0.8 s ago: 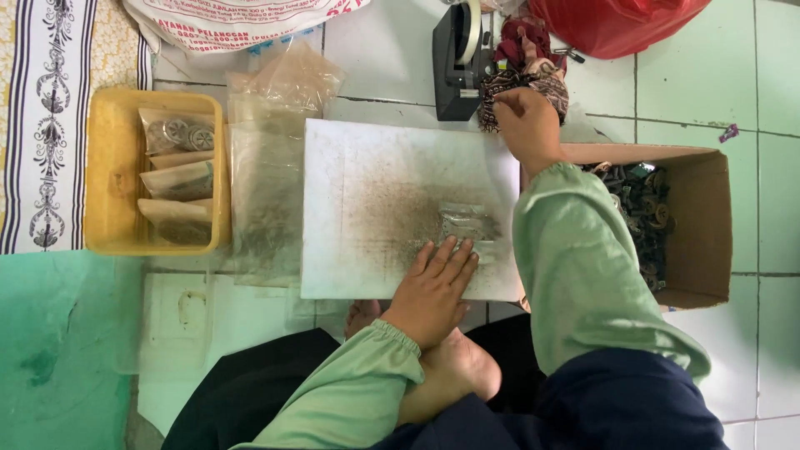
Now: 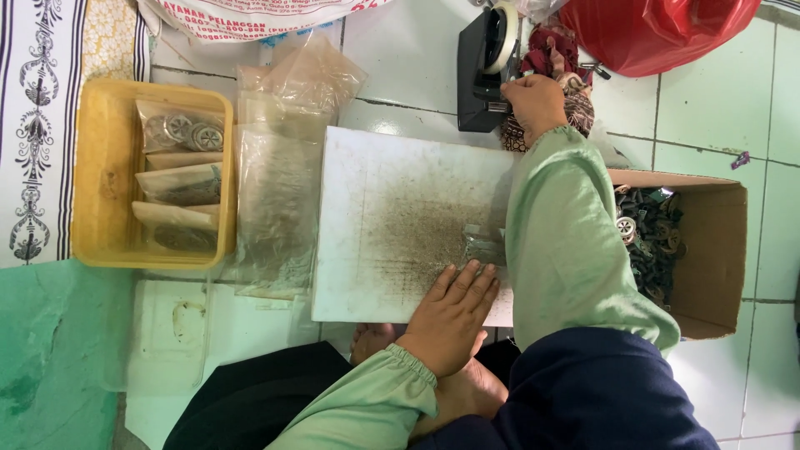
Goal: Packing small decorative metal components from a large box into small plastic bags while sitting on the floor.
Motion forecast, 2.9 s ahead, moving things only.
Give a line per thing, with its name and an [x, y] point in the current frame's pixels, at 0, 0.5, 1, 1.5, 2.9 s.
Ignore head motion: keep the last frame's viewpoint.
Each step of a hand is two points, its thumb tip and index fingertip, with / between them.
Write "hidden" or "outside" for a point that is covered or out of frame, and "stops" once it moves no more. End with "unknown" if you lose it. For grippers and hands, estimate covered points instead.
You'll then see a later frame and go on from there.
strip of clear adhesive tape: [508, 76] [506, 94] [503, 123] [555, 190] [512, 263]
left hand: [488, 335]/[498, 282] [478, 331]/[496, 284] [480, 331]/[495, 287] [477, 311]/[498, 275] [475, 307]/[502, 274]
right hand: [506, 87]/[512, 95] [510, 115]/[524, 103] [502, 135]/[510, 141] [549, 200]/[566, 198] [507, 269]/[529, 275]

